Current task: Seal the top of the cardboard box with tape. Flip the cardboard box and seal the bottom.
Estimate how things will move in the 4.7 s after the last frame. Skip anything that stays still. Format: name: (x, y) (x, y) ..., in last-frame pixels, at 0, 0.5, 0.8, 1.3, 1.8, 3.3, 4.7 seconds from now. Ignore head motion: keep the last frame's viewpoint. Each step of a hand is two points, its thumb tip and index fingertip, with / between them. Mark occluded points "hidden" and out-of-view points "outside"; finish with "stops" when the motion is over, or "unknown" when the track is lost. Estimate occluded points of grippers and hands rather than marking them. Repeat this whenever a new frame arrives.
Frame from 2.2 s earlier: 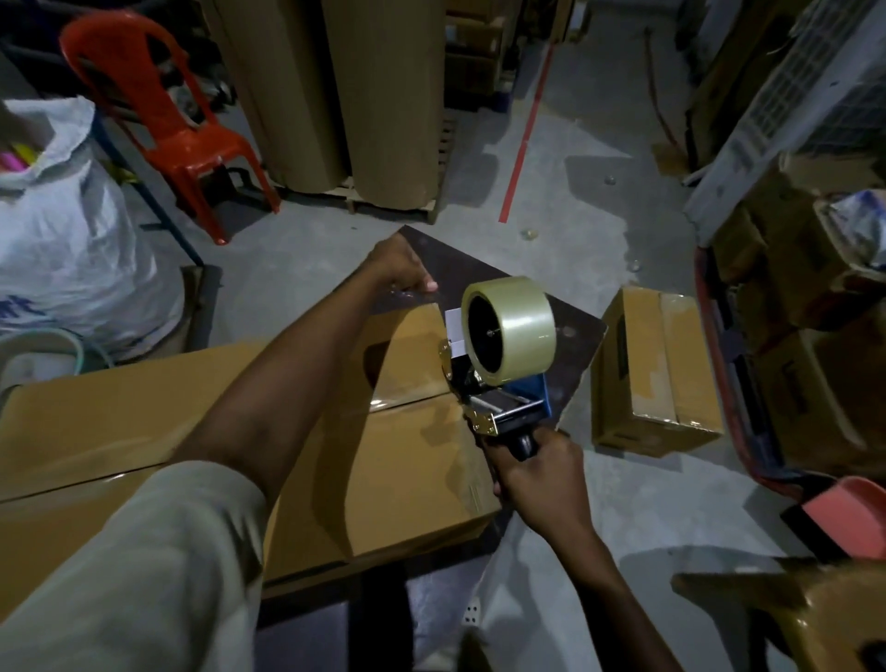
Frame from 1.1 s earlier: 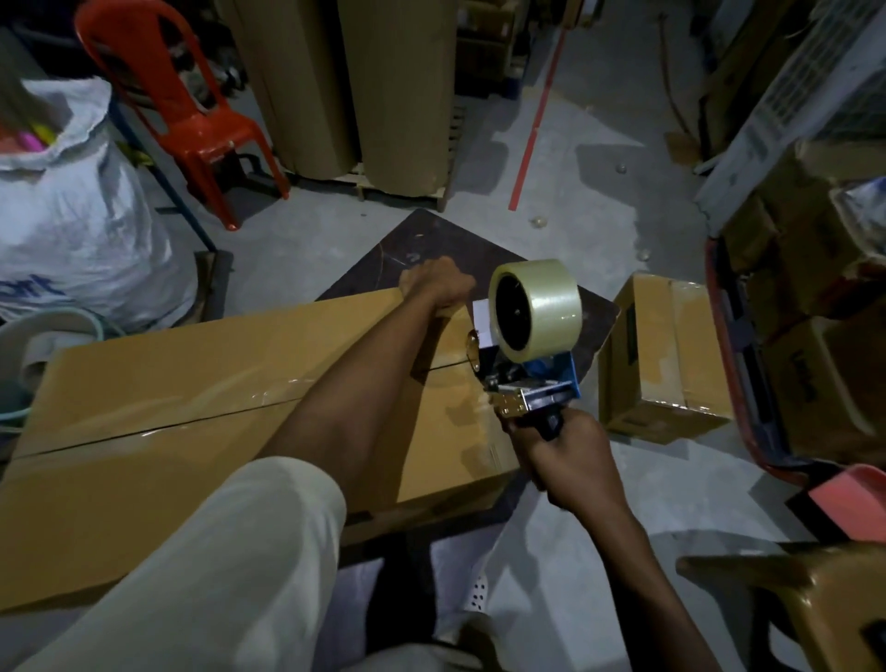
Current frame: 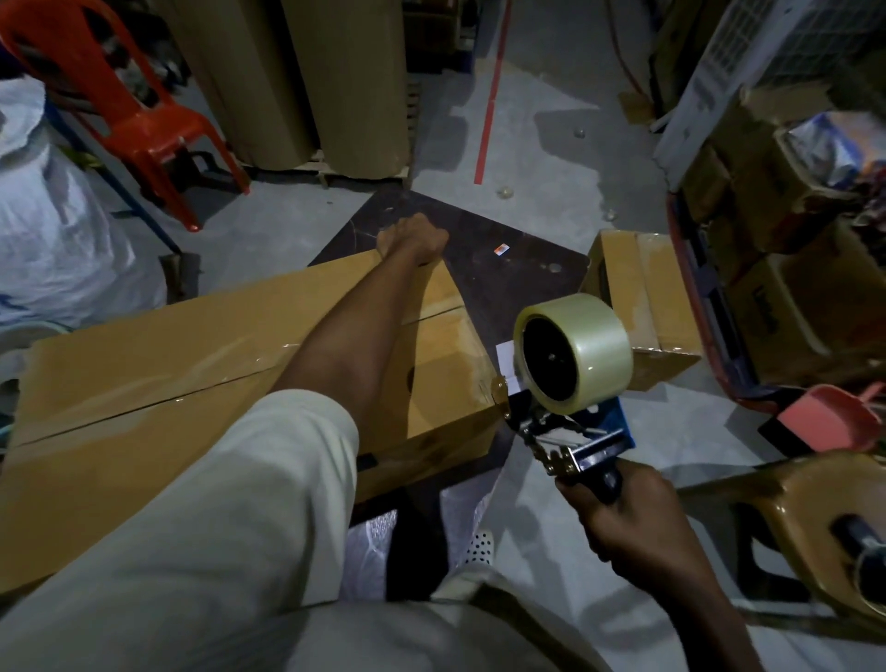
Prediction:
blue tape dispenser with clear tape roll: (568, 395) (588, 470) (576, 470) (544, 478) (573, 478) (534, 350) (534, 350)
left hand: (438, 233)/(421, 232) (437, 232)/(418, 229) (436, 235)/(419, 230) (430, 240)/(415, 233) (433, 236)/(417, 231) (435, 237)/(426, 247) (433, 255)/(431, 234)
right hand: (564, 483)/(590, 511) (576, 566)/(597, 596) (559, 562)/(578, 593) (538, 570)/(562, 602) (552, 571)/(573, 592) (491, 337)/(490, 363) (513, 382)/(518, 360)

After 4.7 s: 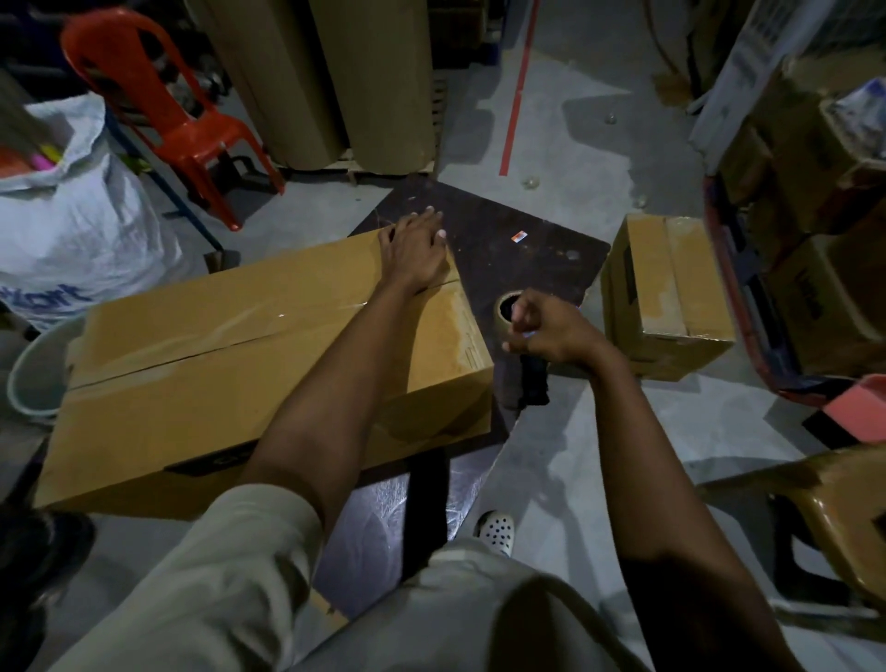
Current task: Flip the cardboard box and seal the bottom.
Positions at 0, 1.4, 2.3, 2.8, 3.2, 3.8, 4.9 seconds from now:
left hand: (438, 230)/(437, 212) (436, 224)/(432, 210) (437, 218)/(426, 229) (436, 212)/(425, 224) (431, 211)/(422, 225) (447, 230)/(433, 218) (433, 205)/(427, 224)
right hand: (511, 347)/(515, 326) (511, 394)/(506, 367) (479, 312)/(485, 296) (442, 249)/(444, 252) (478, 409)/(490, 370) (484, 329)/(472, 323) (489, 344)/(463, 333)

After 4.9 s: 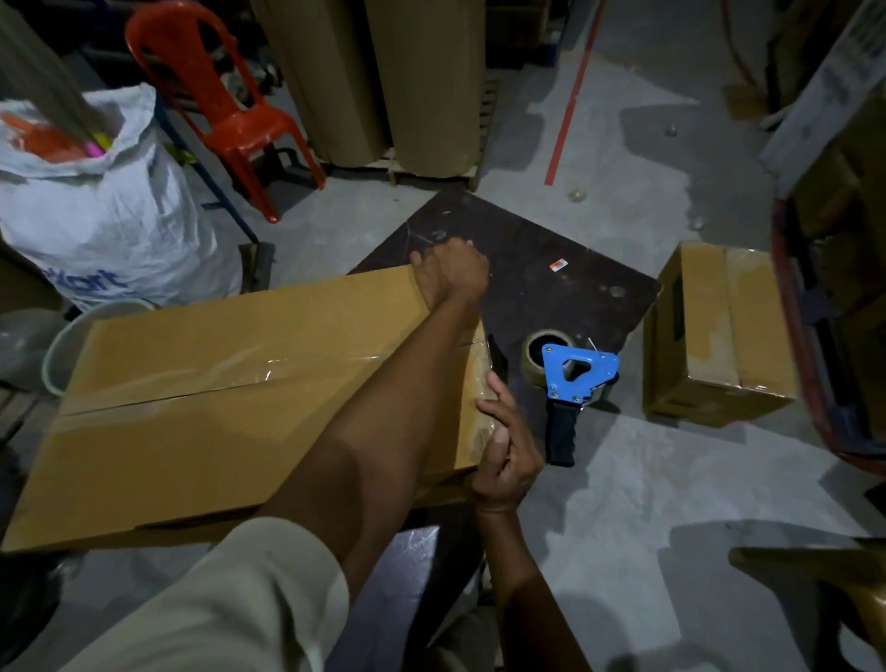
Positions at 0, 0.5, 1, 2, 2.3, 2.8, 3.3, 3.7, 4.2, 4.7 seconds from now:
blue tape dispenser with clear tape roll: (572, 376) (572, 376) (573, 372) (681, 401) (675, 415) (686, 422) (610, 458) (413, 488) (164, 475) (248, 487)
left hand: (465, 240)/(457, 258) (510, 252)/(508, 275) (547, 380)/(553, 411) (620, 454)/(636, 460) (597, 447)/(625, 456) (581, 499)/(641, 491) (552, 575)/(569, 557) (317, 644)/(340, 624) (31, 557)/(45, 514) (185, 534)/(175, 516)
right hand: (510, 421)/(481, 401) (543, 318)/(554, 294) (543, 424)/(568, 426) (652, 459)/(676, 480) (673, 505)/(693, 520) (692, 516)/(721, 531) (637, 557)/(676, 563) (470, 588)/(467, 517) (213, 550)/(219, 501) (288, 548)/(285, 522)

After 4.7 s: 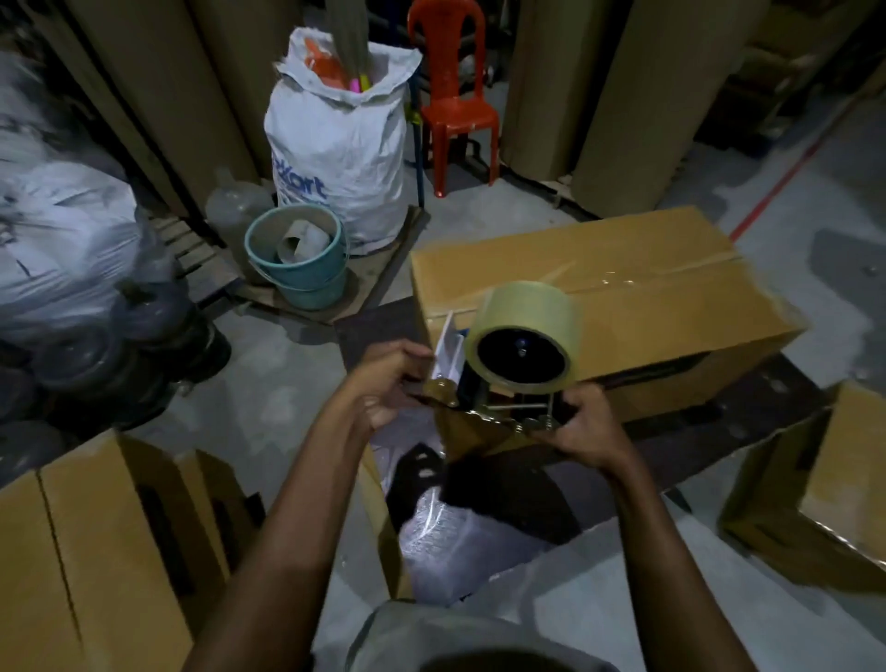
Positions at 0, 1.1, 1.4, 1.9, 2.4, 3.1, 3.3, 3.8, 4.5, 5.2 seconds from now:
blue tape dispenser with clear tape roll: (508, 363) (702, 526) (669, 500) (653, 513) (579, 432) (566, 402) (581, 395) (585, 394) (588, 393) (577, 373)
left hand: (420, 378)/(429, 361) (566, 486)/(583, 449) (548, 449)/(581, 429) (460, 297)/(475, 273) (470, 267)/(472, 242) (460, 283)/(457, 270) (451, 302)/(457, 299) (494, 256)/(506, 269) (492, 298)/(470, 283) (506, 287)/(487, 265)
right hand: (514, 421)/(516, 402) (690, 608)/(716, 597) (669, 587)/(683, 570) (663, 585)/(688, 599) (613, 514)/(634, 522) (580, 481)/(598, 474) (579, 473)/(596, 467) (571, 465)/(588, 458) (569, 461)/(590, 463) (585, 462)/(604, 476)

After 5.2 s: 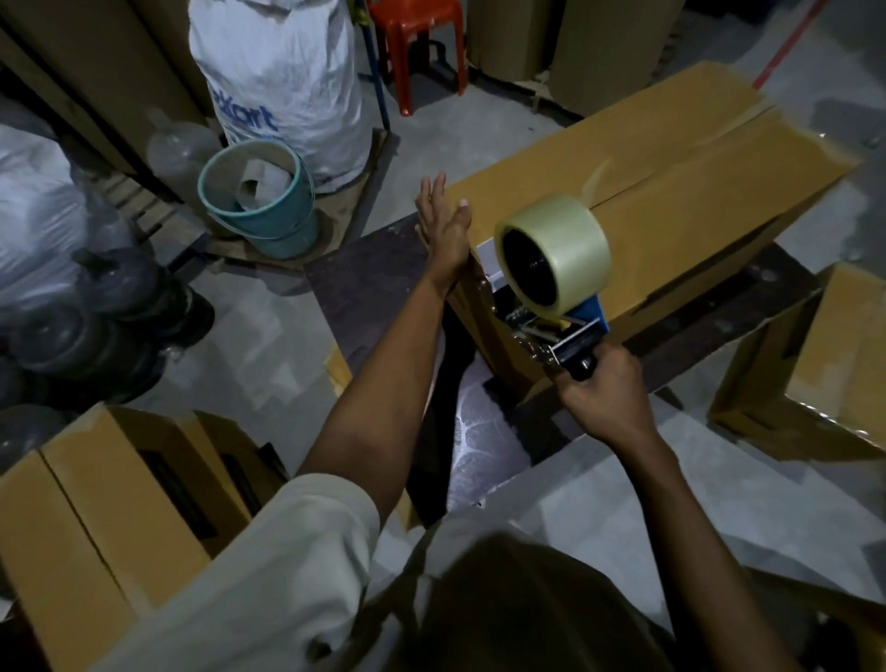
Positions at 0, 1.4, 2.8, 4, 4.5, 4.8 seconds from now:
blue tape dispenser with clear tape roll: (547, 284) (619, 402) (474, 470) (491, 450) stops
left hand: (470, 202)/(448, 180) (540, 260)/(493, 230) (506, 273)/(481, 238) (469, 195)/(448, 195) (457, 233)/(475, 244) (460, 236)/(452, 222)
right hand: (562, 373)/(579, 384) (618, 489)/(632, 498) (538, 497)/(541, 472) (546, 309)/(558, 311) (685, 335)/(683, 317) (691, 347)/(698, 341)

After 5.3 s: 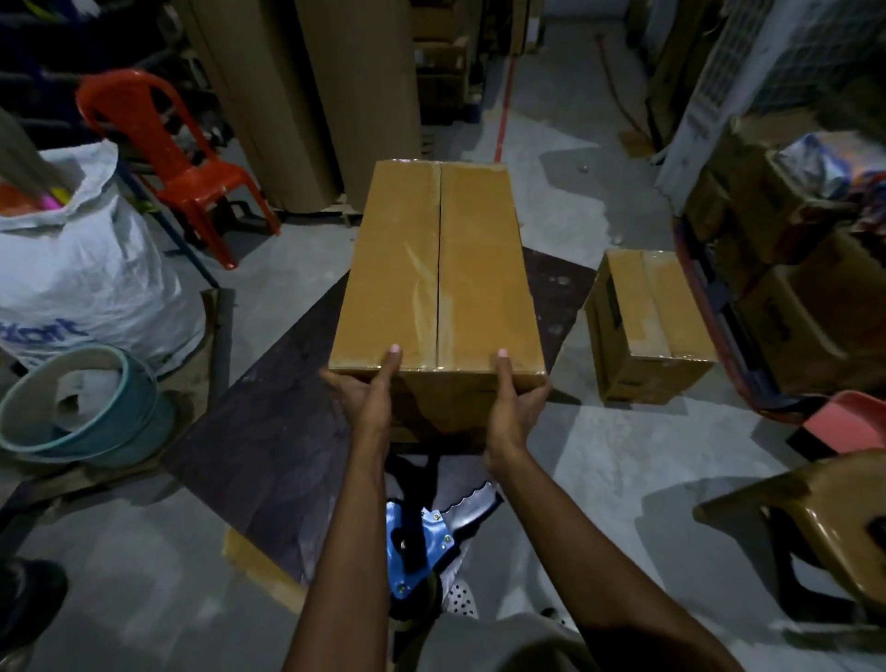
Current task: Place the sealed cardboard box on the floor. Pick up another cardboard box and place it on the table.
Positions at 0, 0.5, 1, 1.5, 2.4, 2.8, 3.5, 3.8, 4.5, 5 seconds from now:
left hand: (400, 346)/(329, 365) (544, 279)/(462, 291) (780, 272)/(658, 274) (761, 277)/(672, 279) (723, 249)/(706, 249) (695, 301)/(671, 293) (722, 385)/(697, 381) (773, 599)/(746, 607) outside outside
right hand: (507, 351)/(536, 365) (693, 286)/(692, 313) outside (858, 305)/(860, 346) (799, 246)/(816, 260) (758, 306)/(767, 306) (715, 366)/(703, 359) (723, 519)/(724, 521) outside outside

